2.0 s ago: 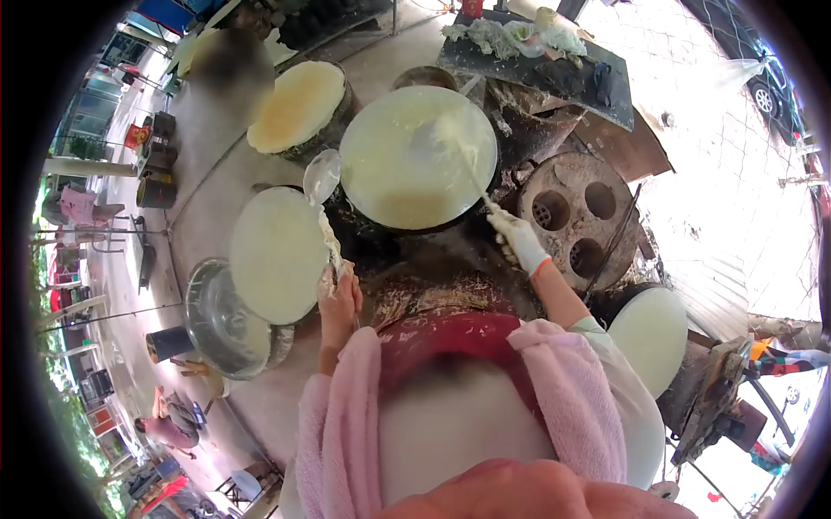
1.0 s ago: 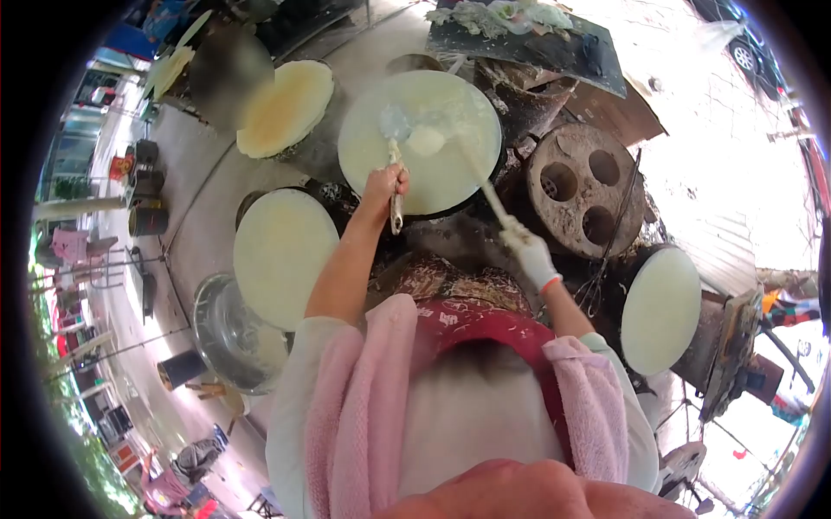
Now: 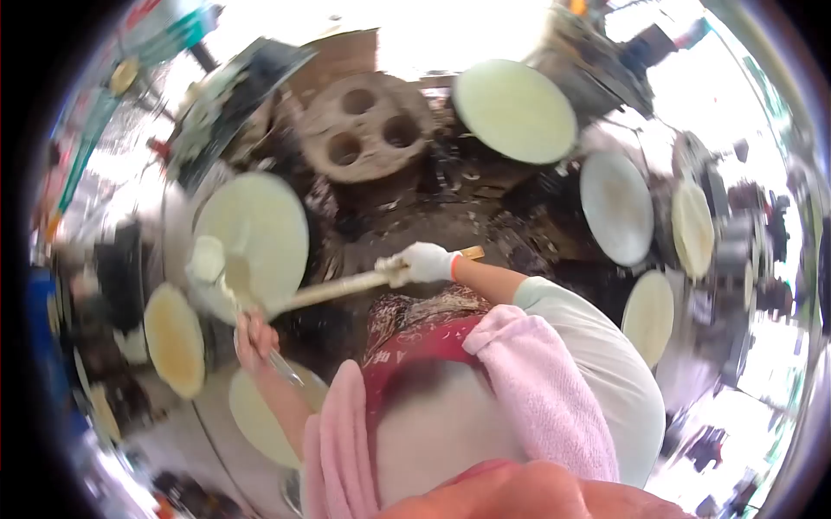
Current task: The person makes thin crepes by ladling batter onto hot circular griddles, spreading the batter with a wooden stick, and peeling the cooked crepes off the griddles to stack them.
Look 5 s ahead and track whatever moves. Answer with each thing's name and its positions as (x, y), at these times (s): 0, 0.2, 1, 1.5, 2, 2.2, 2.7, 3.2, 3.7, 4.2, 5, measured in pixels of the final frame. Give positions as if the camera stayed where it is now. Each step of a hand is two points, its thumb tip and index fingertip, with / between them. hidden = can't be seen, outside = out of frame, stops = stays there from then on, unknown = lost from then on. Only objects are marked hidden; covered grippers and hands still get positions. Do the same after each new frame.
metal ladle: (236, 298) (302, 236) (598, 169) (658, 226) (685, 288) (680, 289) (685, 295) (663, 257) (620, 226) (571, 334) outside
wooden spreading stick: (357, 283) (451, 201) (662, 386) (666, 386) (676, 379) (684, 360) (699, 341) (737, 340) (717, 283) (692, 234) (559, 300)
golden-browned crepe: (648, 315) (648, 315) (648, 315) (648, 315) (648, 315) (644, 334) (655, 336) (699, 339) (706, 281) (706, 235) (699, 236)
left hand: (236, 316)/(248, 309) (285, 273)/(306, 268) (579, 170)/(584, 188) (650, 223)/(648, 234) (682, 293)/(682, 306) (678, 296)/(675, 305) (680, 304)/(681, 315) (654, 259)/(657, 273) (613, 237)/(611, 245) (564, 362)/(576, 356) outside
right hand: (396, 285)/(384, 265) (489, 251)/(490, 229) (643, 378)/(641, 378) (643, 395)/(643, 399) (666, 379)/(664, 379) (666, 371)/(669, 373) (677, 368)/(684, 363) (721, 355)/(725, 350) (765, 271)/(766, 264) (703, 253)/(703, 250) (587, 351)/(585, 332)

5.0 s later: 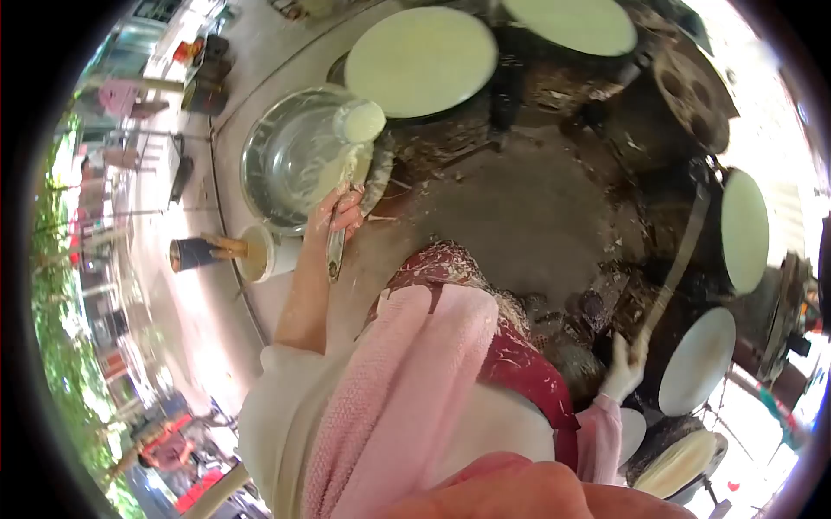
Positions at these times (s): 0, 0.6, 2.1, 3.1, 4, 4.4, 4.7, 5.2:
metal ladle: (349, 169) (325, 167) (269, 113) (690, 422) (746, 340) (753, 301) (751, 303) (744, 309)
wooden spreading stick: (675, 272) (339, 186) (520, 252) (660, 435) (671, 420) (677, 414) (679, 415) (698, 404)
left hand: (343, 181)/(357, 193) (324, 187)/(324, 185) (257, 154)/(273, 167) (687, 426)/(677, 421) (728, 325)/(731, 328) (733, 300)/(734, 298) (733, 307)/(731, 304) (725, 313)/(724, 313)
right hand: (624, 339)/(641, 328) (332, 178)/(337, 183) (486, 310)/(499, 293) (630, 432)/(631, 438) (660, 411)/(654, 418) (664, 415)/(661, 415) (662, 425)/(662, 424) (671, 427)/(672, 420)

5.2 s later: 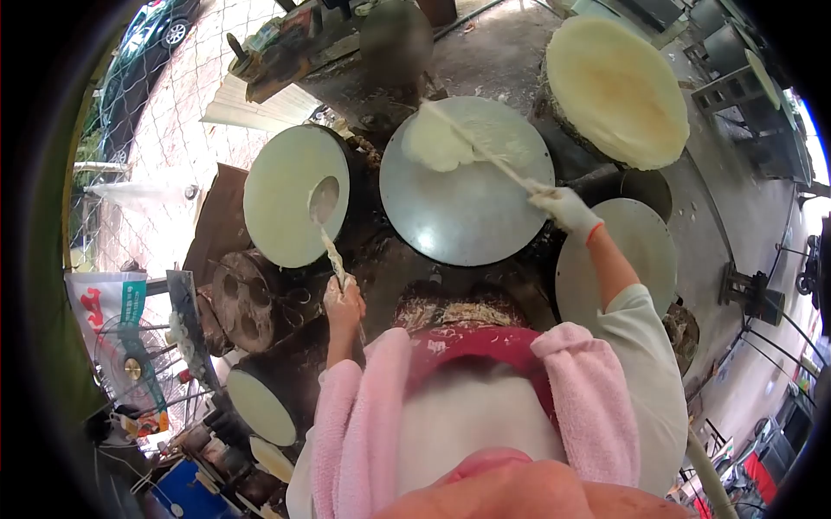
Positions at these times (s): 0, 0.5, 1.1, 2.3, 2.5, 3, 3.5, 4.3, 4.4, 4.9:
metal ladle: (328, 243) (337, 266) (368, 188) (294, 259) (295, 273) (324, 306) (345, 291) (409, 219) (436, 188) (435, 204)
wooden spreading stick: (491, 156) (484, 189) (492, 155) (451, 253) (442, 264) (512, 250) (534, 190) (535, 253) (523, 258) (495, 271)
left hand: (351, 281)/(352, 282) (356, 303)/(357, 304) (367, 226)/(357, 227) (306, 307)/(306, 302) (311, 316)/(312, 312) (348, 345)/(350, 340) (363, 341)/(365, 338) (412, 256)/(408, 266) (438, 209)/(433, 222) (442, 218)/(441, 220)
right hand: (537, 201)/(531, 187) (530, 214)/(521, 204) (547, 196)/(539, 180) (440, 271)/(435, 276) (443, 290)/(454, 289) (520, 278)/(528, 279) (542, 224)/(565, 206) (535, 283)/(534, 272) (523, 293)/(524, 278) (485, 299)/(495, 285)

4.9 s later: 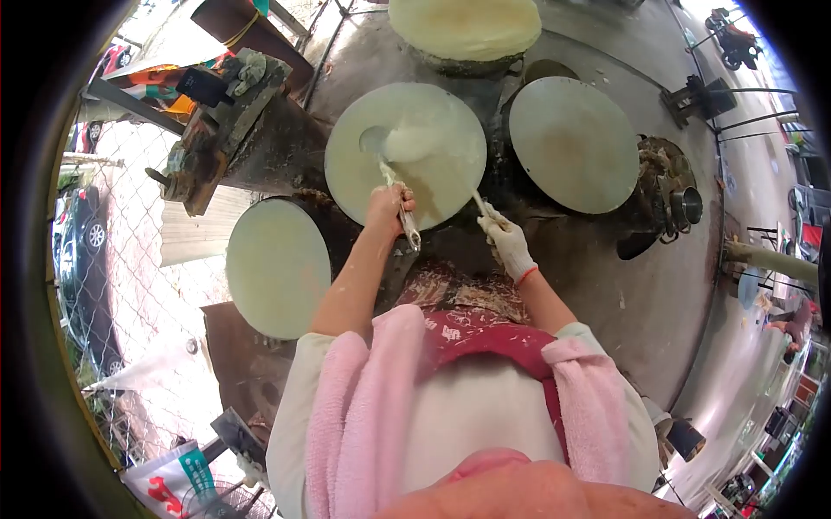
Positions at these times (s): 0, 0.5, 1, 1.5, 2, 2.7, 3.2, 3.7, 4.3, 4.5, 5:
metal ladle: (388, 175) (408, 134) (617, 125) (544, 76) (498, 153) (530, 192) (542, 216) (531, 242) (534, 171) (559, 209) (552, 208)
wooden spreading stick: (474, 195) (440, 214) (634, 148) (633, 154) (615, 144) (610, 134) (609, 147) (613, 137) (611, 132) (612, 166) (600, 193)
left hand: (401, 182)/(402, 184) (406, 148)/(419, 158) (620, 133)/(618, 140) (575, 135)/(564, 122) (517, 201)/(512, 195) (559, 225)/(558, 228) (568, 242)/(568, 245) (560, 270)/(548, 266) (547, 210)/(537, 213) (573, 248)/(561, 252) (572, 267)/(577, 257)
right hand: (483, 220)/(483, 208) (475, 245)/(473, 228) (638, 202)/(646, 189) (640, 192)/(643, 184) (629, 177)/(622, 171) (639, 154)/(628, 145) (645, 165)/(631, 157) (645, 142)/(629, 134) (634, 141)/(620, 131) (652, 170)/(637, 163) (608, 206)/(601, 218)

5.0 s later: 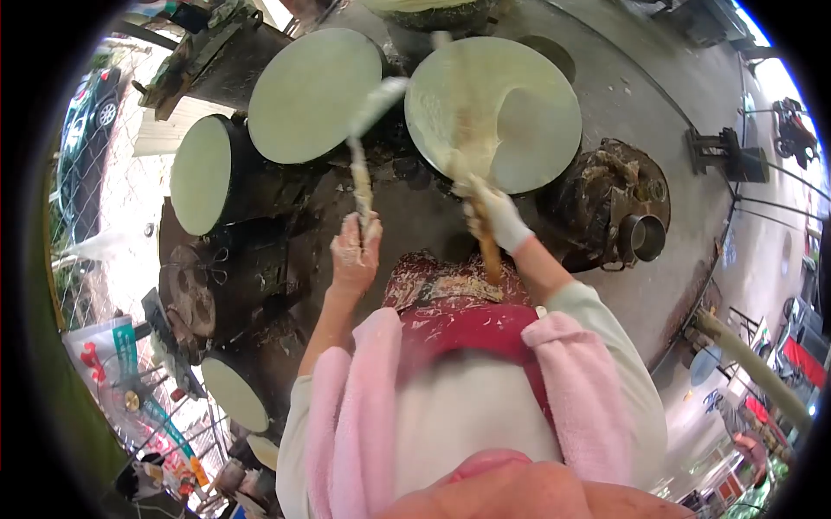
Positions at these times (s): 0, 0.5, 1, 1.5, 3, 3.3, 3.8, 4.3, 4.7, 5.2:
metal ladle: (358, 158) (300, 237) (340, 253) (395, 268) (458, 191) (495, 103) (511, 144) (438, 208) (298, 393) (308, 460)
wooden spreading stick: (467, 162) (500, 185) (491, 177) (563, 168) (557, 152) (561, 171) (547, 164) (540, 159) (417, 221) (261, 364)
left hand: (371, 230)/(374, 219) (322, 281)/(324, 276) (370, 295)/(372, 289) (428, 306)/(430, 302) (478, 229)/(478, 232) (500, 121)/(496, 133) (526, 153)/(524, 154) (429, 225)/(458, 234) (306, 402)/(324, 400) (319, 467)/(320, 459)
right hand: (473, 180)/(462, 193) (488, 193)/(480, 210) (519, 218)/(525, 219) (580, 194)/(580, 194) (585, 198)/(577, 186) (586, 215)/(581, 200) (558, 215)/(549, 211) (565, 203)/(561, 189) (483, 261)/(479, 237) (294, 366)/(290, 349)

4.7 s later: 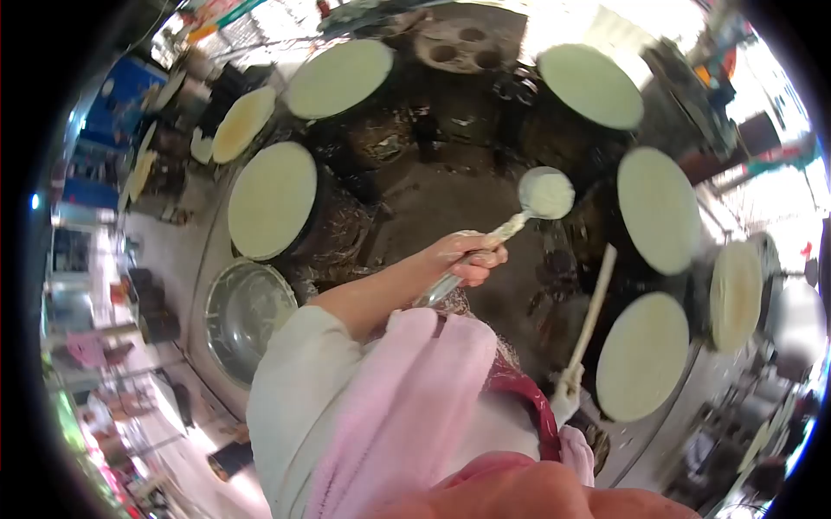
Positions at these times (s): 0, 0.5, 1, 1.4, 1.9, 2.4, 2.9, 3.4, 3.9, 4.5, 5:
metal ladle: (509, 228) (300, 184) (367, 108) (464, 37) (489, 23) (507, 18) (485, 27) (486, 32) (538, 34) (612, 91) (606, 83)
wooden spreading stick: (592, 318) (445, 139) (544, 83) (589, 50) (566, 43) (584, 33) (601, 37) (624, 12) (648, 80) (614, 136) (623, 132)
pale thin crepe: (591, 86) (591, 86) (591, 86) (591, 86) (584, 106) (595, 90) (600, 84) (604, 74) (596, 85) stops
left hand: (497, 236)/(500, 261) (291, 199)/(306, 203) (346, 125)/(363, 123) (443, 49)/(469, 39) (483, 25)/(502, 26) (501, 18)/(518, 21) (468, 30)/(485, 35) (472, 33)/(481, 42) (533, 39)/(533, 48) (614, 99)/(612, 100) (607, 86)/(608, 89)
right hand: (566, 376)/(580, 368) (466, 192)/(474, 185) (549, 130)/(561, 125) (614, 63)/(611, 57) (603, 59)/(598, 54) (623, 52)/(617, 41) (646, 61)/(640, 47) (633, 26)/(640, 24) (639, 103)/(645, 111) (598, 165)/(615, 163) (609, 153)/(619, 156)

